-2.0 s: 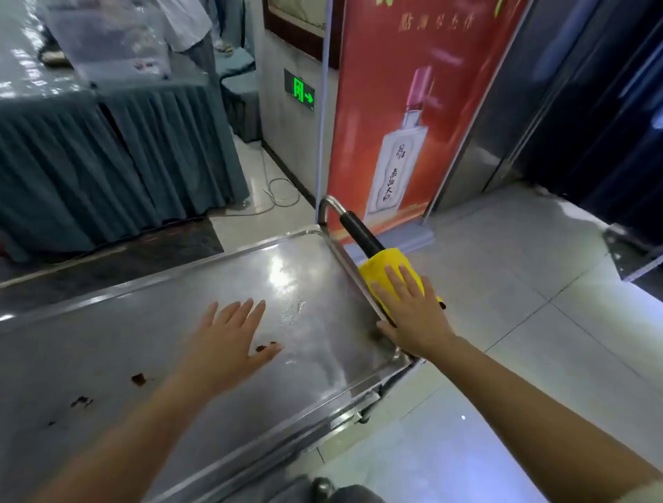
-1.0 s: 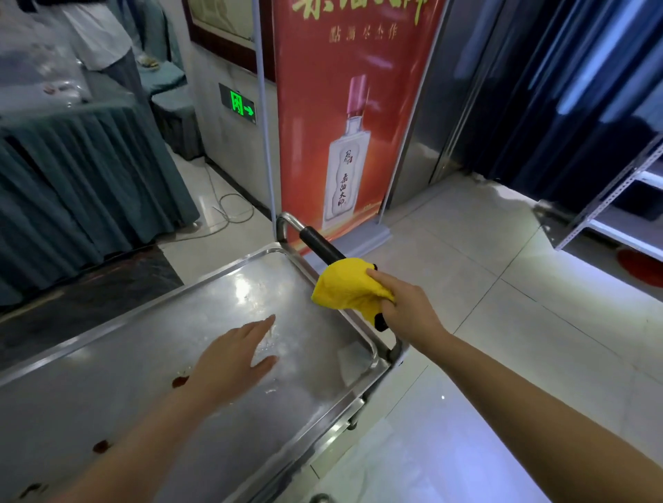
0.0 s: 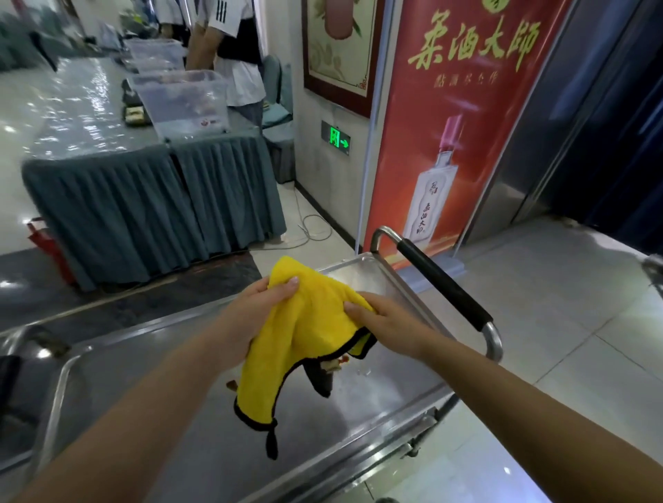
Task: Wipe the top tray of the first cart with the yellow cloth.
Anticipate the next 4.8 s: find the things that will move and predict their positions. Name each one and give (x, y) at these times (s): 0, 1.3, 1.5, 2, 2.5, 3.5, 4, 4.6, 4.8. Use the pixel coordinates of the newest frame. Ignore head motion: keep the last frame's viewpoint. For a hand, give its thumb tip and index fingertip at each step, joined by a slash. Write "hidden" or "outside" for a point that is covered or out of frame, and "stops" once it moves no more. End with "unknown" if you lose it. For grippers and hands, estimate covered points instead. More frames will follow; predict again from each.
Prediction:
yellow cloth with black trim: (300, 327) (412, 257) (419, 258) (395, 264) (397, 278) (418, 374) (404, 368) (413, 370) (409, 369)
left hand: (300, 280)/(297, 279) (381, 230)/(368, 257) (374, 233)/(369, 241) (368, 232)/(360, 240) (360, 252)/(359, 254) (394, 394)/(382, 380) (369, 414)/(320, 402) (370, 417)/(315, 385) (372, 416)/(316, 385)
right hand: (341, 303)/(334, 302) (433, 219)/(415, 206) (430, 211)/(413, 201) (413, 243)/(403, 242) (412, 252)/(406, 266) (435, 360)/(418, 336) (408, 392)/(385, 369) (410, 396)/(392, 375) (406, 393)/(388, 370)

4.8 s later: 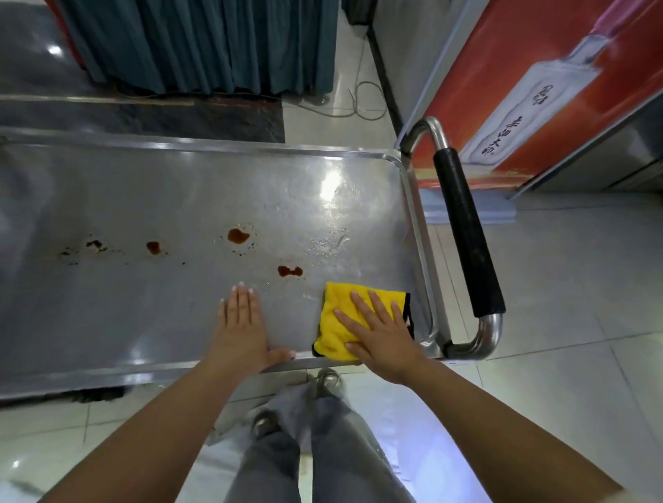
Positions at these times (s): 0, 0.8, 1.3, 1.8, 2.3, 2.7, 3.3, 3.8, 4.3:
yellow cloth with black trim: (360, 320) (349, 183) (344, 293) (313, 281) (280, 221) (265, 180) (242, 252) (239, 294) (223, 208)
left hand: (295, 348)/(248, 288) (293, 346)/(247, 289) (296, 344)/(244, 285) (240, 340)/(141, 314) (235, 338)/(142, 315) (232, 335)/(142, 314) (204, 348)/(127, 317) (137, 340)/(58, 293) (145, 337)/(70, 294)
right hand: (346, 341)/(338, 308) (335, 198)/(332, 174) (332, 321)/(318, 292) (298, 310)/(287, 279) (272, 245)/(260, 217) (255, 191)/(245, 177) (218, 282)/(220, 238) (218, 327)/(214, 287) (207, 236)/(200, 201)

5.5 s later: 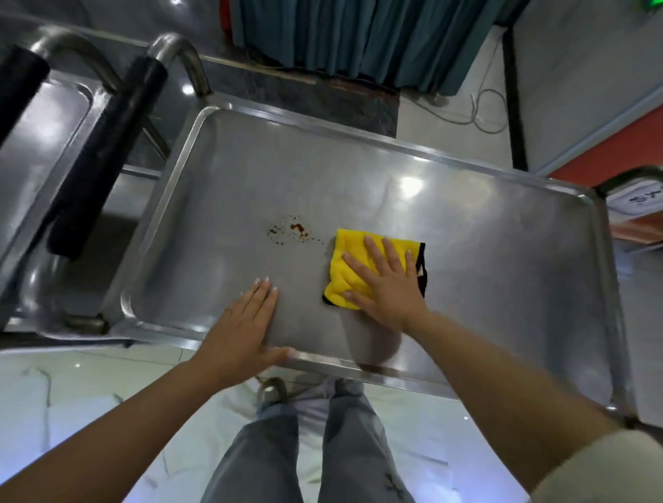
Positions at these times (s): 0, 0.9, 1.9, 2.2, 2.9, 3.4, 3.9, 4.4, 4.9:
yellow cloth with black trim: (375, 271) (343, 201) (298, 284) (287, 230) (243, 256) (231, 136) (288, 183) (269, 285) (275, 292)
left hand: (296, 346)/(272, 281) (240, 288)/(216, 245) (221, 295)/(209, 258) (206, 297)/(200, 263) (199, 292)/(179, 254) (201, 292)/(183, 253) (204, 287)/(187, 256) (182, 311)/(173, 277) (189, 313)/(186, 268)
right hand: (347, 293)/(348, 254) (320, 223)/(322, 187) (269, 311)/(269, 272) (263, 254)/(261, 219) (224, 290)/(212, 254) (217, 158)/(204, 126) (258, 200)/(268, 169) (236, 306)/(248, 267) (246, 308)/(256, 269)

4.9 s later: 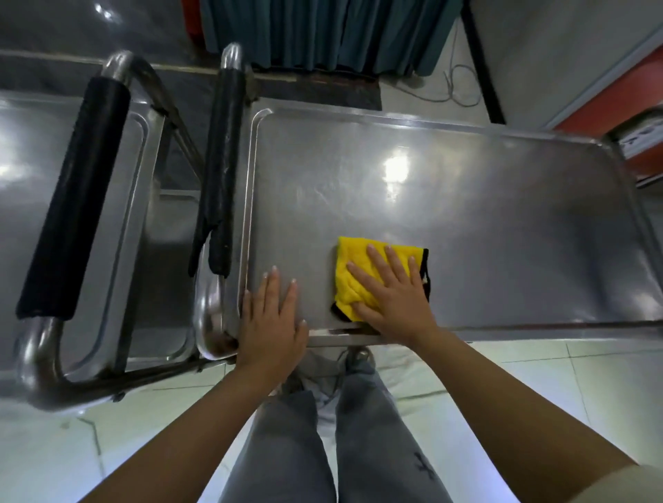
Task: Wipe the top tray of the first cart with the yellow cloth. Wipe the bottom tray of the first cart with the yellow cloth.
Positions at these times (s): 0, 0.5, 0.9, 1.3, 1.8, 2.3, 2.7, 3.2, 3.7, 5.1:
yellow cloth with black trim: (379, 281) (426, 277) (527, 274) (516, 218) (543, 164) (482, 191) (529, 267) (477, 356) (436, 366) (367, 310)
left hand: (304, 317)/(289, 275) (365, 290)/(351, 254) (431, 260)/(419, 230) (452, 262)/(435, 237) (448, 263)/(432, 236) (447, 263)/(432, 237) (452, 263)/(437, 243) (400, 373)/(383, 331) (371, 391)/(360, 357) (303, 308)/(289, 304)
right hand: (355, 302)/(352, 264) (392, 289)/(400, 253) (503, 289)/(501, 255) (483, 222)/(502, 196) (519, 172)/(527, 148) (458, 213)/(458, 178) (507, 288)/(503, 253) (493, 381)/(469, 350) (441, 383)/(422, 360) (348, 321)/(347, 298)

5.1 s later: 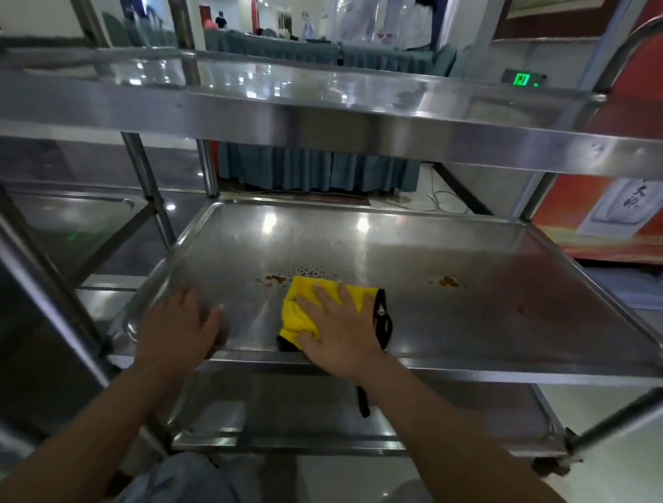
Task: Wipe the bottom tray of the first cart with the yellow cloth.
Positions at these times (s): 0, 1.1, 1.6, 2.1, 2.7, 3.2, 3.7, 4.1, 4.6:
yellow cloth with black trim: (331, 315) (289, 315) (277, 311) (404, 316) (521, 330) (599, 330) (527, 327) (585, 327) (483, 318)
left hand: (219, 305)/(199, 303) (185, 297)/(186, 304) (198, 307)/(188, 319) (313, 314)/(297, 318) (398, 316)/(370, 311) (425, 322)/(406, 302) (425, 322)/(406, 302) (427, 320)/(406, 311) (330, 314)/(320, 305)
right hand: (297, 331)/(297, 295) (267, 325)/(258, 292) (250, 319)/(241, 292) (376, 316)/(365, 290) (493, 326)/(479, 301) (569, 318)/(557, 299) (496, 329)/(484, 301) (549, 317)/(545, 298) (459, 321)/(451, 294)

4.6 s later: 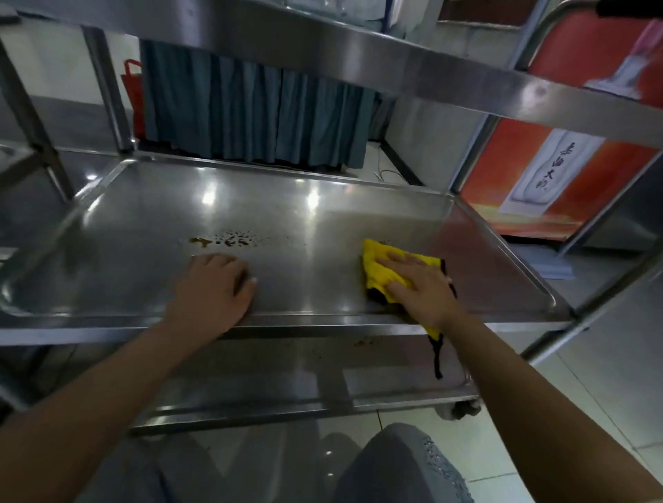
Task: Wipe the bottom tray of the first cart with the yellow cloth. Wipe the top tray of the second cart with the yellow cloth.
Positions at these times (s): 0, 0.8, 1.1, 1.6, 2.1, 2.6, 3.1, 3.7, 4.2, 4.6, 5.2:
yellow cloth with black trim: (406, 277) (171, 258) (293, 261) (278, 263) (430, 270) (409, 272) (356, 260) hidden hidden hidden outside
left hand: (254, 275)/(245, 268) (98, 272)/(91, 278) (115, 266)/(104, 274) (196, 267)/(189, 284) (259, 269)/(242, 265) (250, 275)/(234, 262) (254, 273)/(246, 261) unknown
right hand: (384, 280)/(379, 255) (135, 268)/(127, 239) (269, 262)/(267, 237) (253, 269)/(244, 243) (405, 268)/(405, 244) (387, 277)/(394, 249) (374, 276)/(347, 236) unknown

